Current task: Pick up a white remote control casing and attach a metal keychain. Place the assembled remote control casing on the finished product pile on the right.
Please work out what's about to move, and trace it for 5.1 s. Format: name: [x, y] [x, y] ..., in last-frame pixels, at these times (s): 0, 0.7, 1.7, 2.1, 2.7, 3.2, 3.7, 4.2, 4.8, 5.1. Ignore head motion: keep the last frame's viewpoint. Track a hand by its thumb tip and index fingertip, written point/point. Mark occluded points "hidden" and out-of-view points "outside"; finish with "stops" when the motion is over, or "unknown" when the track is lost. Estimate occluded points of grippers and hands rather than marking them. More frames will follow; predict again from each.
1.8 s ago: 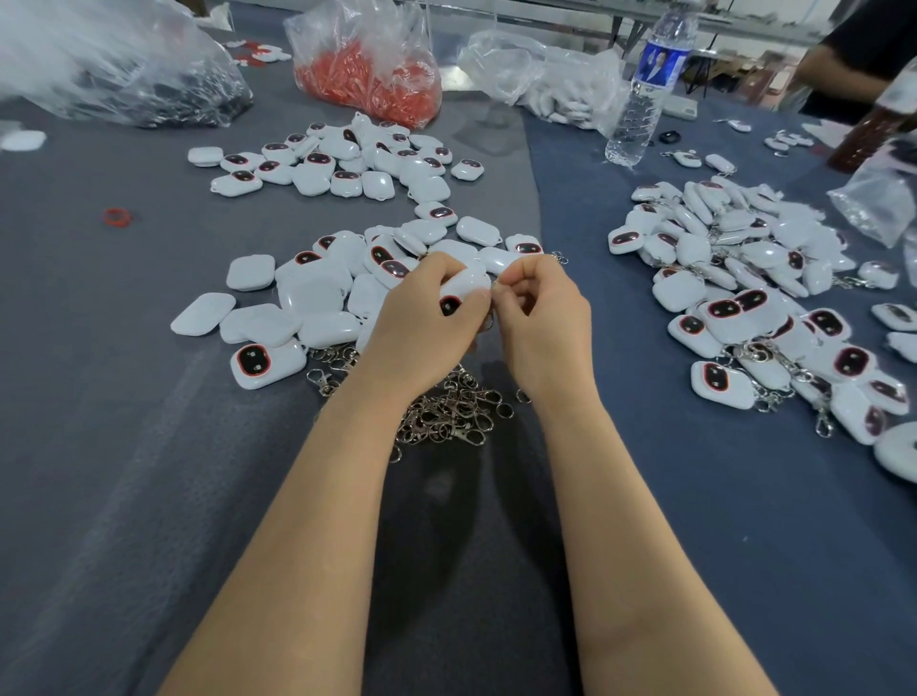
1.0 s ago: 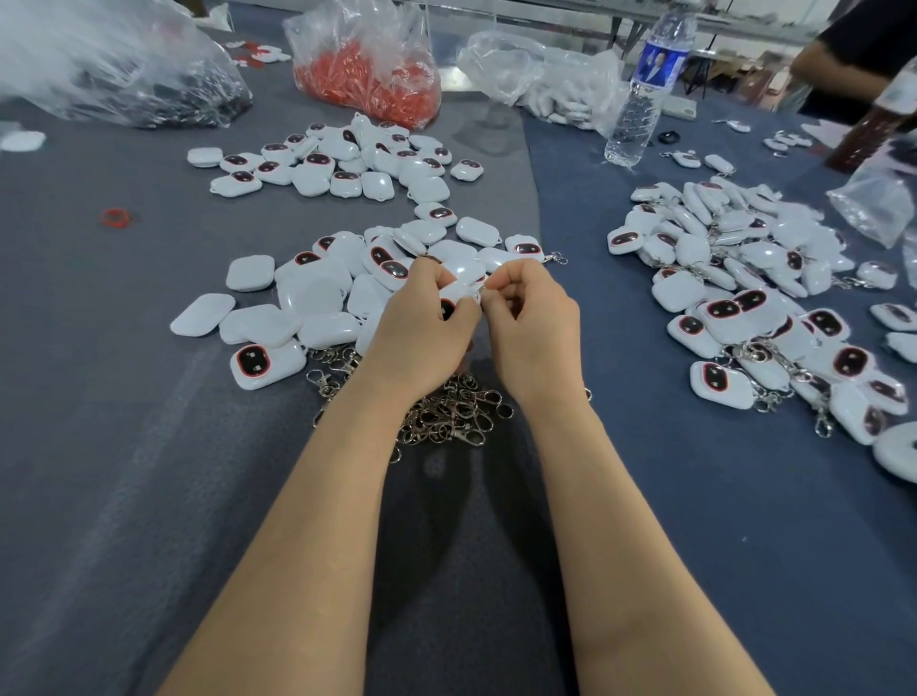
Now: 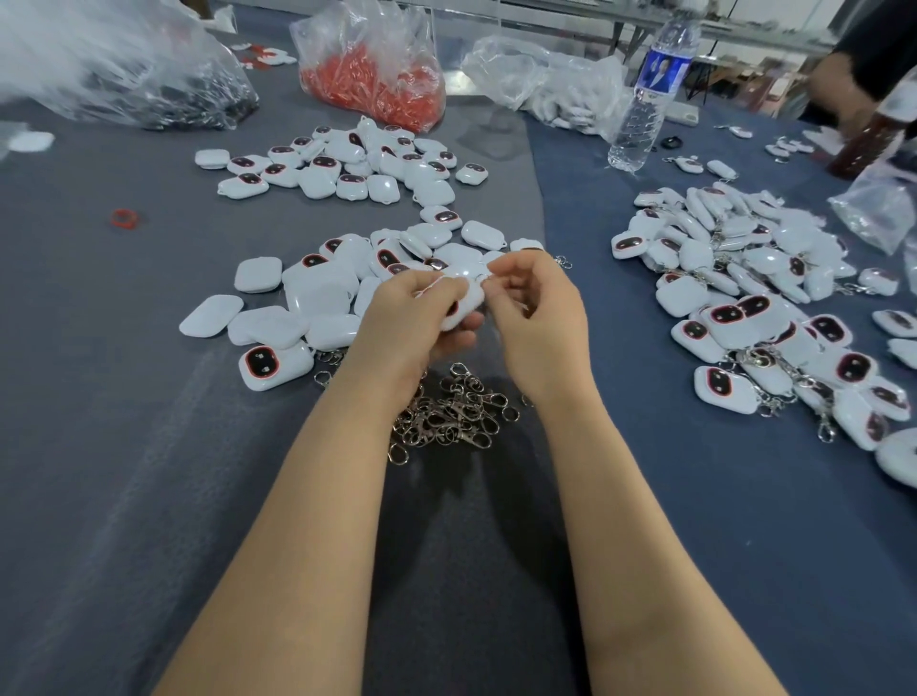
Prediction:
white remote casing with red-black button panel: [461, 297] [445, 286] [453, 284] [446, 290] [441, 289] [449, 279] [569, 277] [735, 356] [747, 358] [753, 360]
metal keychain clasp: [489, 284] [468, 324] [477, 300] [497, 288] [497, 287] [508, 300] [618, 287] [773, 355] [774, 385] [775, 400]
left hand: [461, 280]/[466, 282] [454, 273]/[449, 259] [463, 270]/[462, 259] [449, 276]/[463, 276] [449, 280]/[460, 279] [456, 261]/[455, 252] [581, 261]/[564, 233] [754, 351]/[731, 337] [698, 292]/[699, 289] [519, 259]/[523, 250]
right hand: [489, 284]/[487, 268] [479, 289]/[476, 312] [482, 295]/[471, 300] [474, 277]/[468, 268] [482, 277]/[472, 276] [484, 291]/[476, 297] [600, 266]/[584, 265] [771, 363]/[776, 362] [731, 310]/[721, 298] [525, 281]/[519, 276]

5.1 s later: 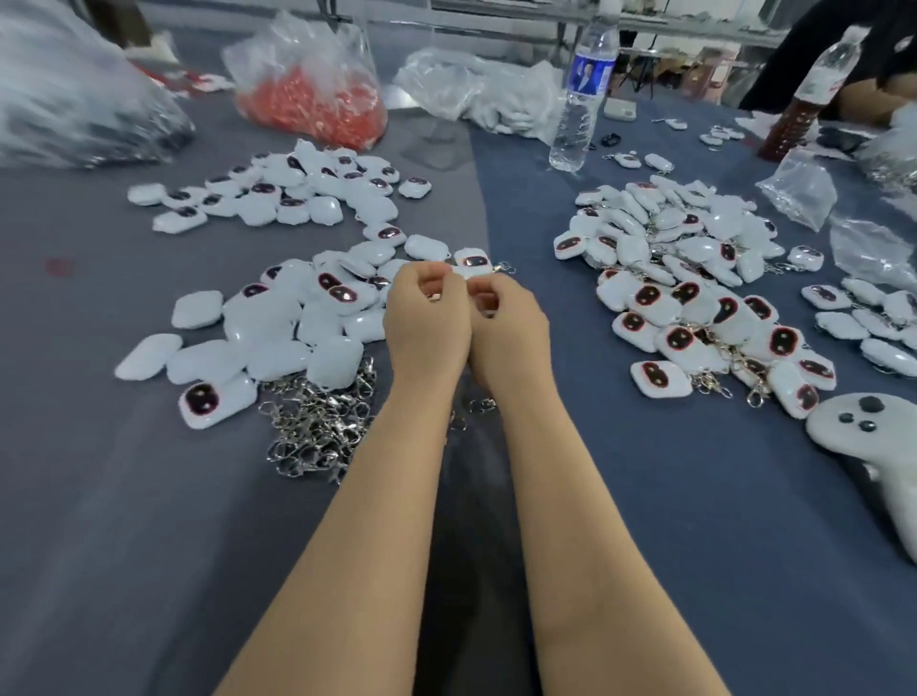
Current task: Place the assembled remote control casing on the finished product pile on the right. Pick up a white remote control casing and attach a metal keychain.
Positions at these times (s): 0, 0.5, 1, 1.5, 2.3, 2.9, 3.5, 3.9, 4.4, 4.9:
white remote casing with red-black button panel: [395, 291] [381, 293] [355, 285] [336, 281] [349, 304] [384, 312] stops
metal keychain clasp: hidden hidden hidden [400, 384] [411, 306] [430, 291] [411, 289] [410, 295] [409, 302] [406, 304]
left hand: [448, 273]/[452, 263] [343, 289]/[346, 271] [379, 274]/[358, 263] [331, 280]/[340, 283] [385, 271]/[391, 279] [419, 299]/[417, 291] [403, 294]/[405, 297] [404, 297]/[407, 298] [397, 296]/[404, 299] [393, 294]/[402, 298]
right hand: [458, 293]/[452, 288] [384, 300]/[387, 280] [413, 288]/[428, 296] [400, 352]/[412, 350] [421, 302]/[420, 300] [442, 285]/[432, 270] [416, 293]/[410, 295] [419, 296]/[409, 300] [415, 306]/[411, 297] [407, 310]/[407, 307]

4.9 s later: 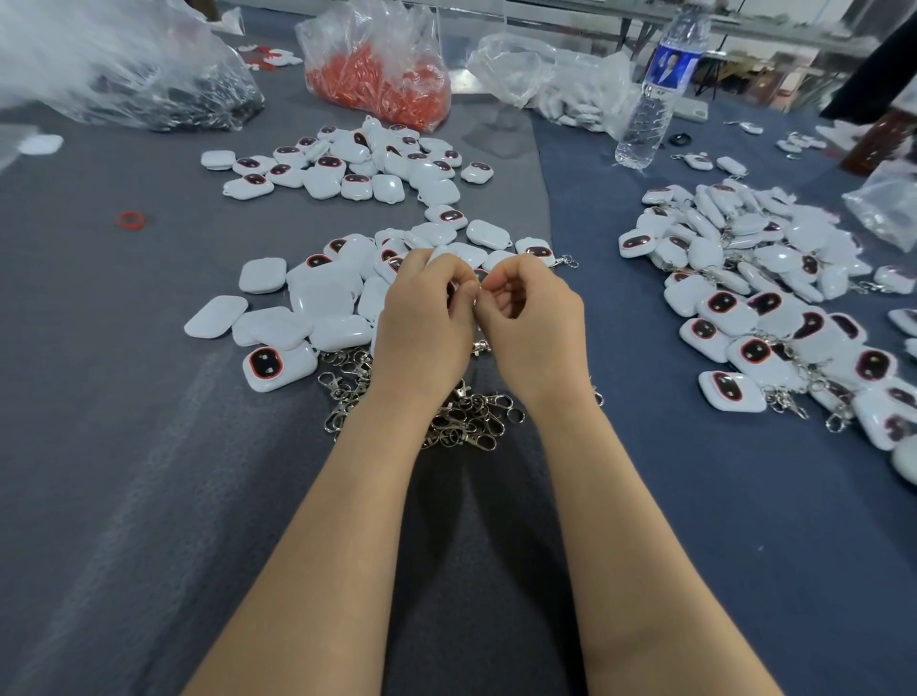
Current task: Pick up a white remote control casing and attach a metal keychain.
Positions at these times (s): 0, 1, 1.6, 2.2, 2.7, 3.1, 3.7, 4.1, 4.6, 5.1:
metal keychain clasp: [479, 287] [490, 298] [481, 310] [500, 312] [487, 294] [483, 290] [477, 289] [489, 299] [486, 298] [483, 304]
left hand: [467, 276]/[474, 281] [471, 288]/[469, 264] [473, 298]/[471, 270] [460, 287]/[475, 248] [480, 294]/[480, 294] [471, 286]/[475, 291] [463, 286]/[471, 290] [463, 272]/[476, 254] [467, 289]/[460, 264] [468, 289]/[465, 266]
right hand: [478, 293]/[481, 290] [500, 302]/[494, 299] [488, 308]/[484, 312] [512, 300]/[504, 294] [494, 299]/[490, 283] [488, 290]/[489, 287] [480, 297]/[485, 297] [499, 296]/[496, 299] [495, 299]/[491, 303] [485, 304]/[485, 312]

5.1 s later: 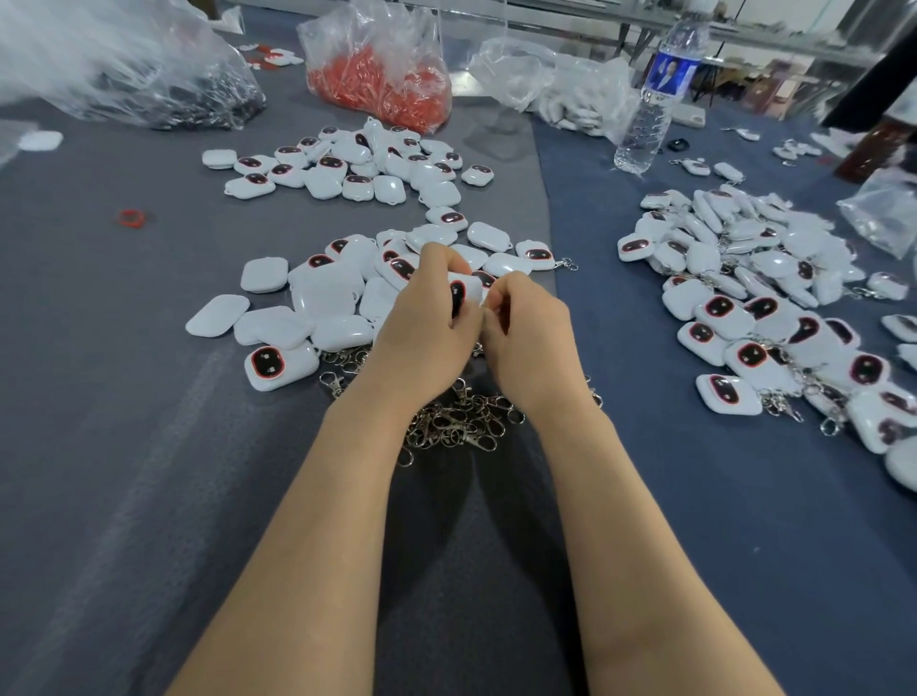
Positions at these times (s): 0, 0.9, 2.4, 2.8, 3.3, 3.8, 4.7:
white remote casing with red-black button panel: [463, 294] [442, 278] [447, 274] [451, 272] [446, 284] [461, 283] [449, 275]
metal keychain clasp: [484, 306] [476, 289] [482, 301] [488, 307] [478, 290] [491, 305] [485, 293]
left hand: [470, 291]/[467, 268] [444, 275]/[441, 253] [453, 273]/[454, 245] [449, 271]/[449, 254] [450, 277]/[437, 278] [465, 284]/[472, 258] [455, 274]/[456, 246]
right hand: [486, 306]/[486, 314] [488, 282]/[476, 297] [483, 280]/[482, 292] [476, 278]/[476, 275] [478, 270]/[473, 278] [487, 285]/[479, 308] [489, 274]/[480, 278]

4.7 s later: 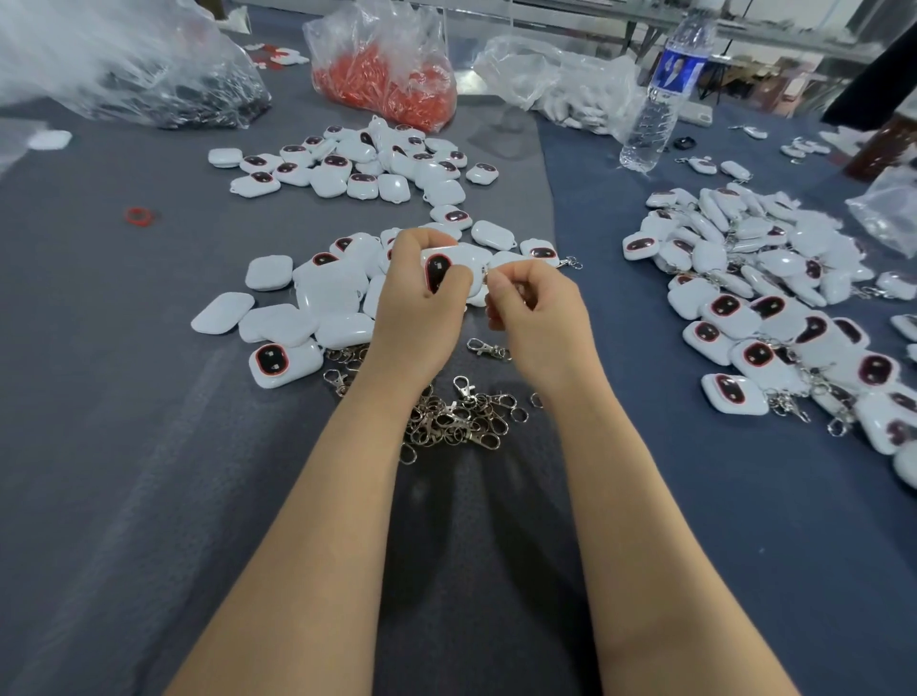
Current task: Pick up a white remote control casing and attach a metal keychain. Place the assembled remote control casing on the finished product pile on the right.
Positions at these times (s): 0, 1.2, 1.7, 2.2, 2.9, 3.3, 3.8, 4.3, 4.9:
white remote casing with red-black button panel: [453, 273] [763, 347] [740, 360] stops
metal keychain clasp: [489, 291] [803, 370] hidden hidden hidden hidden hidden hidden hidden
white remote casing with red-black button panel: hidden [489, 286] [489, 286] [480, 281] [466, 271] [444, 285] [479, 299] stops
metal keychain clasp: [487, 350] [487, 350] [487, 350] [487, 350] [487, 350] [491, 334] [538, 265] [512, 291] [509, 288]
left hand: [458, 272]/[460, 244] [760, 339]/[742, 315] [646, 279]/[644, 265] [430, 267]/[433, 251] [463, 266]/[459, 257] [450, 270]/[434, 265] [523, 287]/[533, 287] [490, 279]/[496, 292] [499, 287]/[505, 292]
right hand: [493, 272]/[484, 276] [779, 358]/[807, 350] [668, 298]/[667, 288] [461, 312]/[454, 266] [489, 296]/[497, 234] [490, 334]/[499, 338] [529, 272]/[529, 264] [527, 292]/[531, 277] [520, 284]/[511, 281]

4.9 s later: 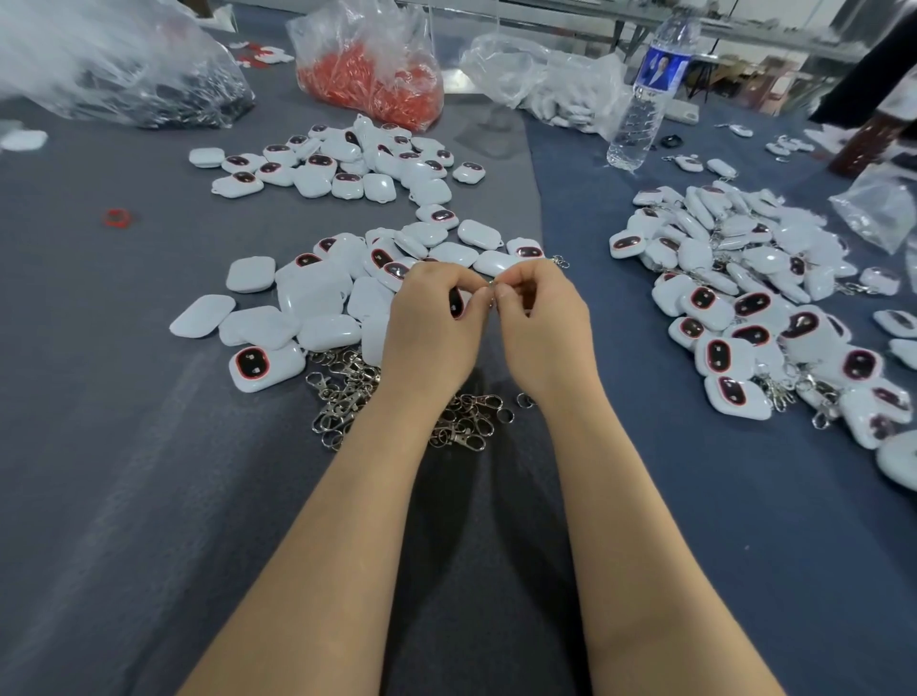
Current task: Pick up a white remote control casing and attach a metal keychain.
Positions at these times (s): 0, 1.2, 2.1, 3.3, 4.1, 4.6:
white remote casing with red-black button panel: [458, 301] [457, 300] [457, 300] [463, 294] [453, 298] [451, 281]
metal keychain clasp: [493, 287] [488, 286] [487, 289] [496, 295] [482, 307] [488, 286]
left hand: [483, 286]/[489, 291] [477, 285]/[478, 290] [478, 287]/[481, 292] [481, 292]/[475, 260] [461, 297]/[461, 266] [461, 269]/[467, 269]
right hand: [504, 283]/[495, 281] [496, 288]/[495, 281] [492, 298]/[493, 292] [505, 299]/[500, 292] [485, 311]/[482, 310] [497, 271]/[490, 266]

